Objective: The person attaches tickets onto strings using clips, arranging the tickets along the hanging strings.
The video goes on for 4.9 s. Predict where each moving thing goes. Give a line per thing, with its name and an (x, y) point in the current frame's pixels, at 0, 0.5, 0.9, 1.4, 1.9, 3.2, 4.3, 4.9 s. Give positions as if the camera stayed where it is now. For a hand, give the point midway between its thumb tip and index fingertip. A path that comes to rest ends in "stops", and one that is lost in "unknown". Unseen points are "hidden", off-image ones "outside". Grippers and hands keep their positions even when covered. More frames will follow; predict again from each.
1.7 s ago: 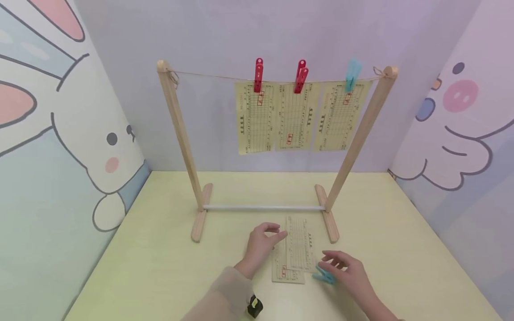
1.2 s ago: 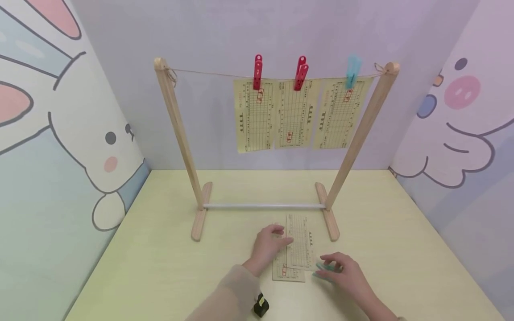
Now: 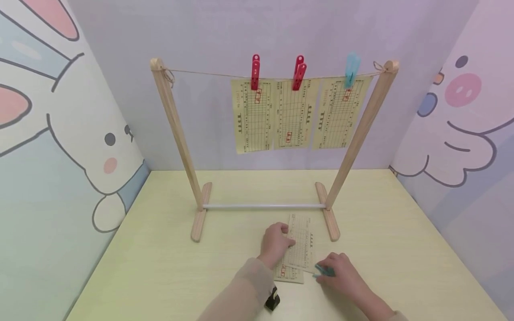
yellow paper ticket: (300, 241) (300, 243) (299, 242) (291, 233) (285, 230) (260, 215) (242, 187) (233, 166)
light blue clothespin: (324, 269) (326, 268) (326, 258) (320, 253) (317, 248) (306, 214) (292, 189) (285, 166)
left hand: (293, 237) (292, 239) (293, 239) (284, 228) (278, 223) (245, 211) (226, 183) (216, 161)
right hand: (318, 279) (319, 275) (320, 264) (321, 254) (320, 251) (311, 216) (296, 191) (288, 167)

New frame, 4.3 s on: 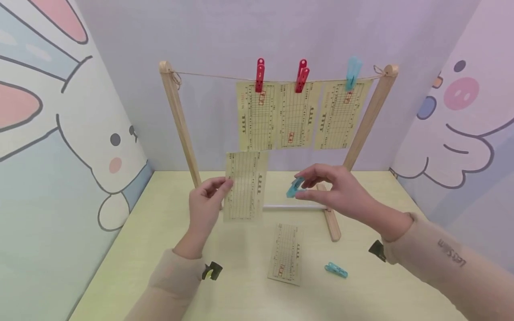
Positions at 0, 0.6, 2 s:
yellow paper ticket: (246, 186) (237, 165) hidden
light blue clothespin: (295, 187) (289, 165) hidden
left hand: (230, 182) (221, 160) unknown
right hand: (299, 190) (291, 167) unknown

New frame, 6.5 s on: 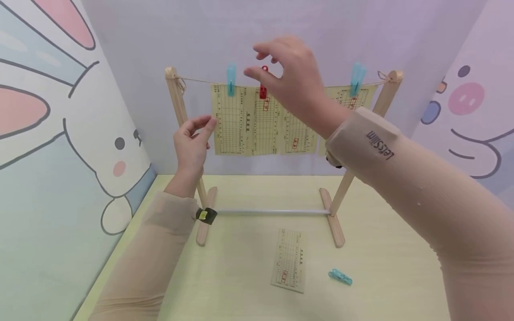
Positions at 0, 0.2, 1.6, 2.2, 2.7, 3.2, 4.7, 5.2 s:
left hand: (212, 115) (211, 117) (222, 152) (235, 169) (239, 182) (241, 201) (271, 244) (279, 255)
right hand: (247, 56) (259, 59) (322, 144) (332, 171) (343, 194) (356, 208) (342, 259) (340, 268)

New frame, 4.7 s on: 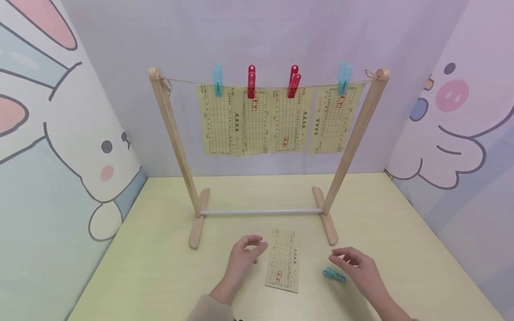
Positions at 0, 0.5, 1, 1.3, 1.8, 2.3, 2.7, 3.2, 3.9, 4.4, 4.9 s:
yellow paper ticket with red stamp: (283, 259) (283, 259) (282, 259) (282, 259) (278, 262) (275, 265) (277, 265) (277, 265) (270, 256) (268, 247) (262, 233)
turquoise clothespin: (334, 275) (334, 275) (332, 274) (331, 273) (336, 275) (334, 277) (337, 273) (332, 265) (325, 256) (320, 249) (318, 241)
left hand: (264, 244) (272, 255) (274, 259) (273, 262) (268, 264) (262, 262) (263, 266) (264, 268) (260, 260) (257, 250) (250, 237)
right hand: (334, 258) (333, 266) (332, 272) (331, 275) (332, 277) (334, 277) (333, 267) (334, 262) (330, 255) (327, 247) (325, 238)

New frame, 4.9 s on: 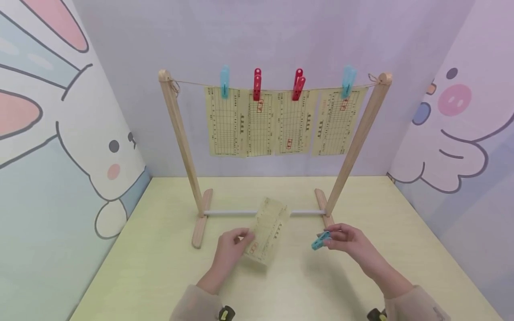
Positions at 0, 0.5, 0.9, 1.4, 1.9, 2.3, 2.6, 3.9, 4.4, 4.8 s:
yellow paper ticket with red stamp: (266, 232) (258, 216) (250, 204) (240, 194) (230, 187) (225, 181) (221, 178) (205, 157) (205, 152) (205, 146)
turquoise clothespin: (321, 240) (317, 233) (317, 228) (314, 215) (309, 206) (309, 196) (310, 187) (294, 143) (288, 122) (277, 102)
left hand: (253, 237) (245, 225) (235, 215) (224, 206) (216, 198) (210, 192) (205, 188) (191, 169) (191, 164) (190, 158)
right hand: (327, 239) (323, 234) (323, 230) (322, 217) (317, 207) (318, 196) (320, 188) (303, 138) (294, 117) (281, 95)

